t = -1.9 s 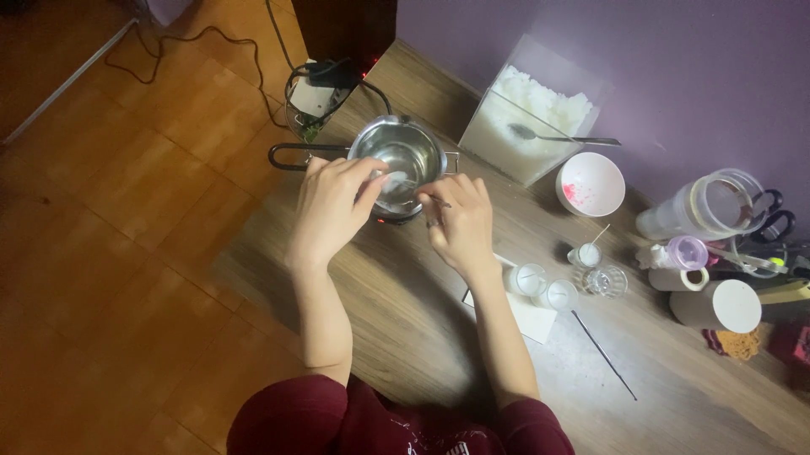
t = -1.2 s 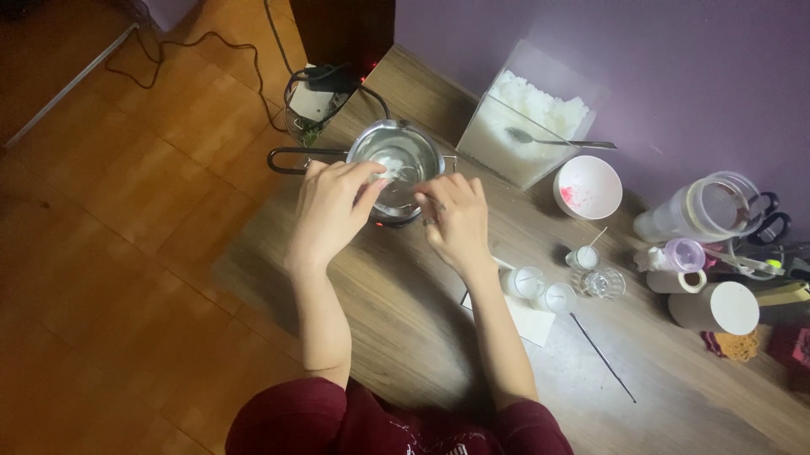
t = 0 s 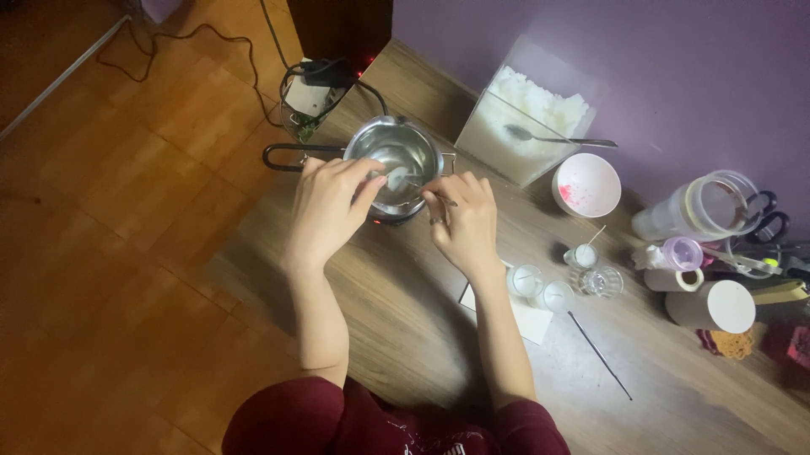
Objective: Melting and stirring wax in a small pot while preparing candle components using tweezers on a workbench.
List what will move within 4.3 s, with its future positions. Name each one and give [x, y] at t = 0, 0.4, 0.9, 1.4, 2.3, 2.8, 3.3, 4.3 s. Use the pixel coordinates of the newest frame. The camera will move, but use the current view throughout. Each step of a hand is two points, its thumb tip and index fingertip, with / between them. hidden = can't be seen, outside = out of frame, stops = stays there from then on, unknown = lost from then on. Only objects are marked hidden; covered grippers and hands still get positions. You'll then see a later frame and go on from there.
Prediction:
right hand: [427, 191]/[424, 197] [429, 186]/[425, 191] [424, 187]/[419, 191] [422, 194]/[417, 198] [434, 191]/[426, 201] [432, 193]/[424, 203] [449, 187]/[434, 197] [428, 188]/[422, 201]

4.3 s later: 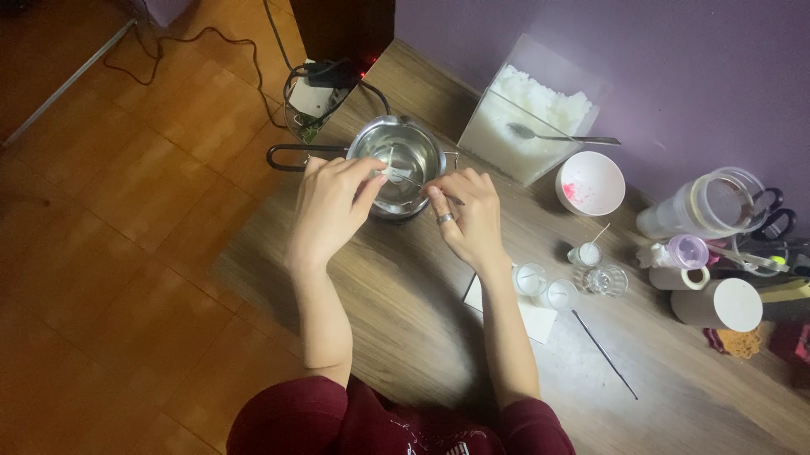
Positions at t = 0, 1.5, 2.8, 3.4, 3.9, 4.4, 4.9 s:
metal tweezers: [427, 187] [436, 167] [427, 188] [420, 197] [429, 186] [413, 188] [428, 198]
white wax piece with wick: [390, 172] [389, 176] [392, 174] [390, 173] [399, 166] [387, 157] [404, 181]
left hand: [384, 180]/[387, 173] [380, 180]/[384, 171] [384, 180]/[387, 173] [387, 178]/[388, 172] [371, 161]/[385, 160] [341, 168]/[358, 144] [341, 171]/[351, 138]
right hand: [430, 187]/[424, 199] [460, 155]/[442, 168] [429, 182]/[429, 195] [416, 197]/[416, 204] [432, 190]/[431, 195] [412, 198]/[411, 199] [431, 200]/[433, 209]

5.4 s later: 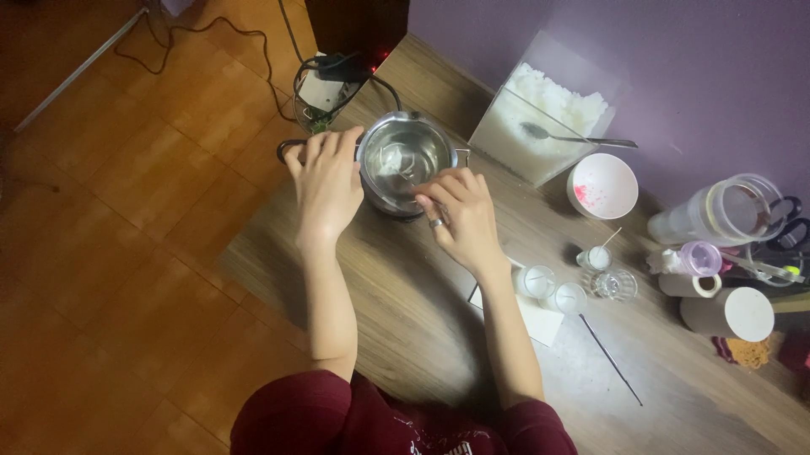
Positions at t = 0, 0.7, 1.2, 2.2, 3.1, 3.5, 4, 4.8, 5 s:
metal tweezers: [419, 190] [429, 200] [424, 186] [437, 182] [438, 185] [433, 188] [427, 193] [432, 188] [435, 188]
white wax piece with wick: [395, 161] [405, 186] [398, 158] [414, 162] [414, 166] [405, 175] stops
left hand: [354, 165]/[360, 133] [353, 170]/[363, 137] [353, 170]/[363, 138] [362, 169]/[365, 140] [368, 169]/[367, 143] stops
right hand: [418, 194]/[414, 200] [427, 205]/[428, 210] [424, 190]/[421, 193] [434, 184]/[432, 186] [435, 187]/[434, 193] [438, 191]/[435, 198] [429, 193]/[426, 202] [436, 187]/[433, 194] [436, 187]/[431, 195]

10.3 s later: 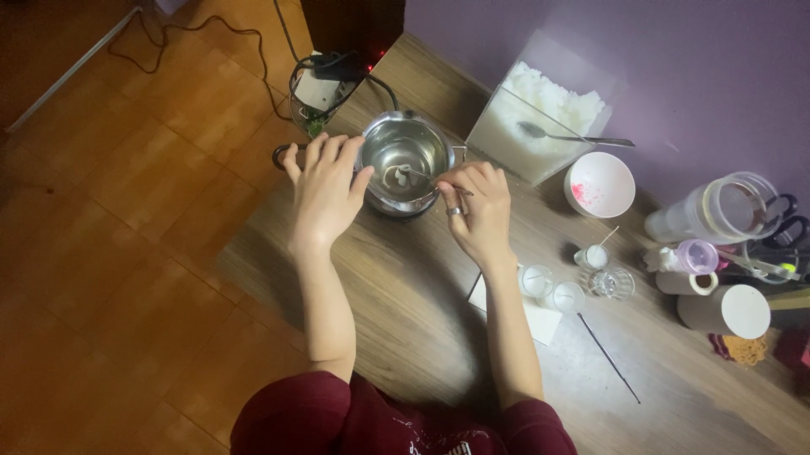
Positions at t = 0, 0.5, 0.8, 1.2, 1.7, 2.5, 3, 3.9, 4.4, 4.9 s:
right hand: [440, 179]/[436, 189] [450, 171]/[444, 181] [449, 181]/[448, 193] [423, 188]/[421, 194] [446, 189]/[443, 200] [431, 183]/[427, 188] [441, 175]/[436, 182] [434, 179]/[432, 186] [428, 185]/[426, 191] [427, 186]/[425, 192]

